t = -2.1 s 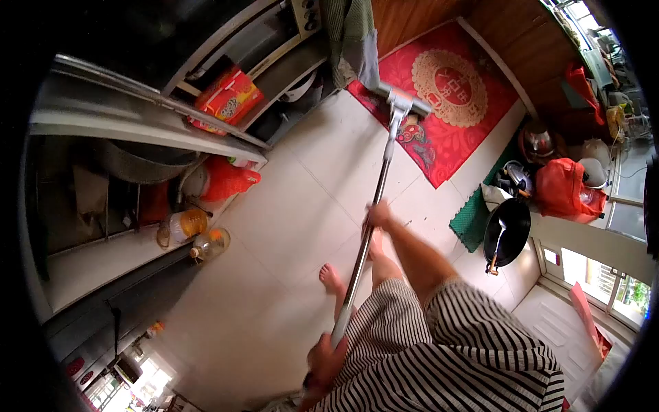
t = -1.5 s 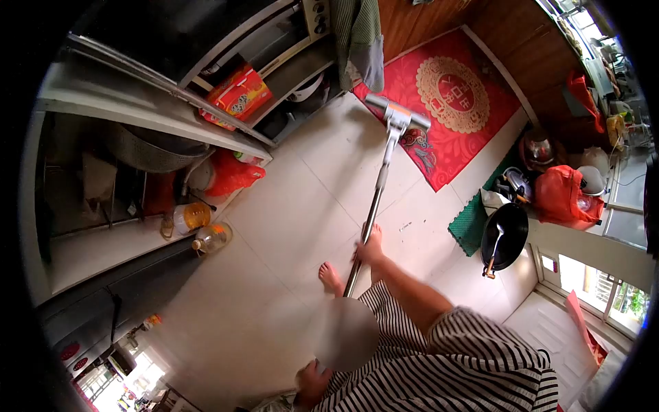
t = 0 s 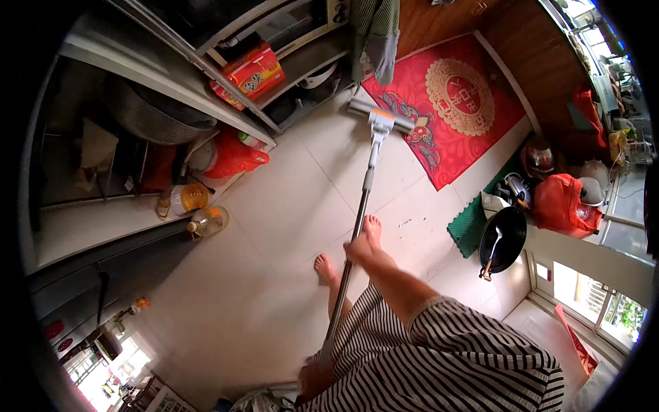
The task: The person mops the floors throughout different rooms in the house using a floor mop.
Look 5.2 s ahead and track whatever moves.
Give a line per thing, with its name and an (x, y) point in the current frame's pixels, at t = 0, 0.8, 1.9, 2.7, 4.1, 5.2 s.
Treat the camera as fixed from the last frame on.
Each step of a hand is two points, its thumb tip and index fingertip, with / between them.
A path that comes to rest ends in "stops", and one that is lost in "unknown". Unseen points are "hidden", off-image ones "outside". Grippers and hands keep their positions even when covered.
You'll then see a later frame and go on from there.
sponge mop with metal handle: (366, 194) (375, 180) (382, 247) (350, 246) (406, 262) (421, 311)
left hand: (323, 365)/(316, 369) (380, 352)/(370, 353) (365, 388)/(357, 391) (366, 381)/(358, 387) (420, 387)/(412, 385) outside
right hand: (346, 247)/(360, 239) (367, 223)/(373, 224) (368, 267)/(373, 270) (345, 263)/(351, 266) (397, 277)/(404, 276) (402, 324)/(408, 321)

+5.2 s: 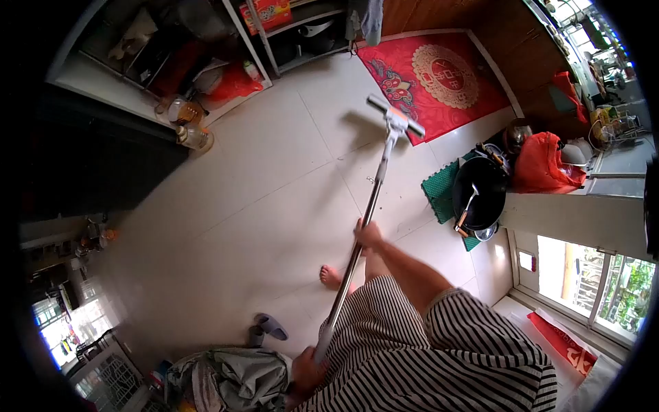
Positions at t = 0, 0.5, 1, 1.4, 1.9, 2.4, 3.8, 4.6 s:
sponge mop with metal handle: (375, 194) (378, 187) (383, 214) (396, 201) (356, 250) (368, 195) (348, 247) (381, 230)
left hand: (327, 359)/(318, 356) (339, 344)/(329, 342) (318, 378)/(308, 376) (344, 349)/(330, 345) (293, 402)/(281, 401) (342, 357)/(327, 354) (310, 410)/(301, 408) (359, 386)/(351, 377)
right hand: (355, 230)/(363, 232) (360, 223)/(368, 224) (351, 272)/(358, 264) (371, 223)/(376, 217) (325, 301)/(332, 297) (352, 231)/(361, 232) (323, 294)/(328, 288) (404, 261)/(412, 262)

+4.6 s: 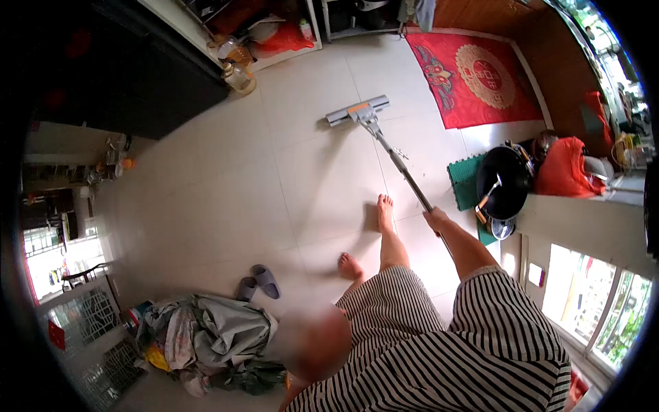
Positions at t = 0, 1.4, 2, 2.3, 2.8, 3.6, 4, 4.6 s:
sponge mop with metal handle: (406, 175) (468, 252) (442, 335) (449, 352) (503, 331) (452, 305) (487, 315) (464, 325)
left hand: (353, 325)/(346, 314) (414, 353)/(408, 344) (366, 343)/(366, 333) (386, 350)/(388, 340) (468, 366)/(465, 358) (409, 348)/(400, 347) (429, 341)/(422, 335) (433, 332)/(429, 320)
right hand: (424, 211)/(431, 217) (468, 286)/(464, 294) (425, 371)/(416, 377) (427, 377)/(417, 381) (499, 333)/(493, 335) (419, 303)/(411, 304) (462, 308)/(455, 310) (446, 307)/(437, 310)

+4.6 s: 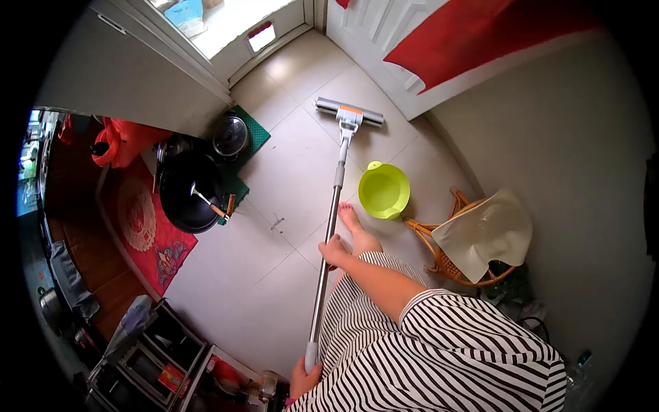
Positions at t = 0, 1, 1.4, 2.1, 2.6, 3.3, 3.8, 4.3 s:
sponge mop with metal handle: (335, 206) (335, 216) (335, 220) (339, 229) (345, 304) (305, 331) (259, 344) (248, 224)
left hand: (319, 363)/(312, 362) (300, 366)/(293, 368) (305, 368)/(297, 370) (327, 381)/(311, 382) outside outside outside (263, 342)/(257, 333)
right hand: (323, 243)/(335, 237) (314, 243)/(317, 249) (315, 245)/(318, 252) (325, 257)/(339, 250) (320, 338)/(332, 330) (287, 337)/(297, 332) (252, 353)/(258, 355) (262, 221)/(272, 218)

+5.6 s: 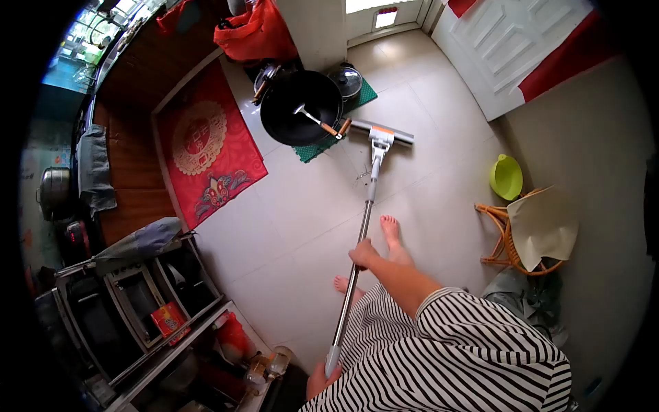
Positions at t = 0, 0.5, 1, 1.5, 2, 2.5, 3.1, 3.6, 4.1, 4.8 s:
sponge mop with metal handle: (367, 216) (349, 274) (370, 218) (322, 213) (318, 253) (292, 136) (449, 249) (388, 195) (355, 216) (402, 334)
left hand: (339, 367)/(329, 369) (284, 407)/(285, 407) (247, 327)/(240, 319) (128, 282)/(132, 277) (218, 212)/(228, 208) (123, 3)/outside (389, 230)/(385, 231) (217, 123)/(212, 129) (119, 104)/(128, 110) (382, 328)/(384, 325)
right hand: (355, 253)/(365, 248) (331, 299)/(339, 292) (342, 235)/(347, 239) (280, 229)/(278, 235) (341, 248)/(341, 251) (312, 137)/(305, 140) (445, 238)/(441, 241) (350, 175)/(344, 183) (311, 181)/(303, 184) (397, 319)/(394, 320)

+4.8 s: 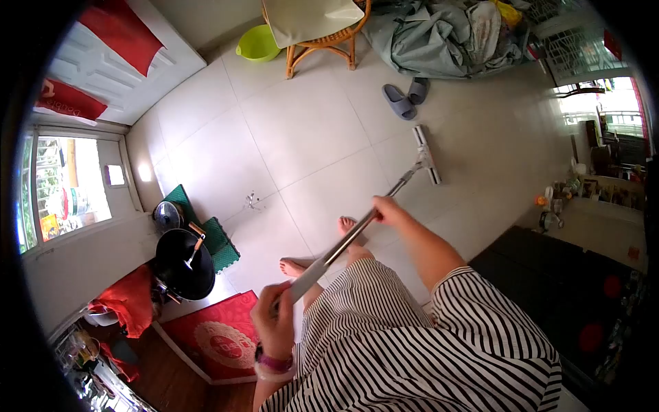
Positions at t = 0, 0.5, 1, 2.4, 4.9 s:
sponge mop with metal handle: (366, 219) (215, 285) (231, 281) (191, 313) (461, 215)
left hand: (286, 297)/(287, 290) (131, 411)/(139, 409) (148, 404)/(153, 402) (133, 394)/(140, 399) (369, 386)/(374, 384)
right hand: (371, 202)/(372, 206) (198, 298)/(209, 300) (222, 286)/(225, 292) (209, 288)/(212, 293) (403, 200)/(395, 203)

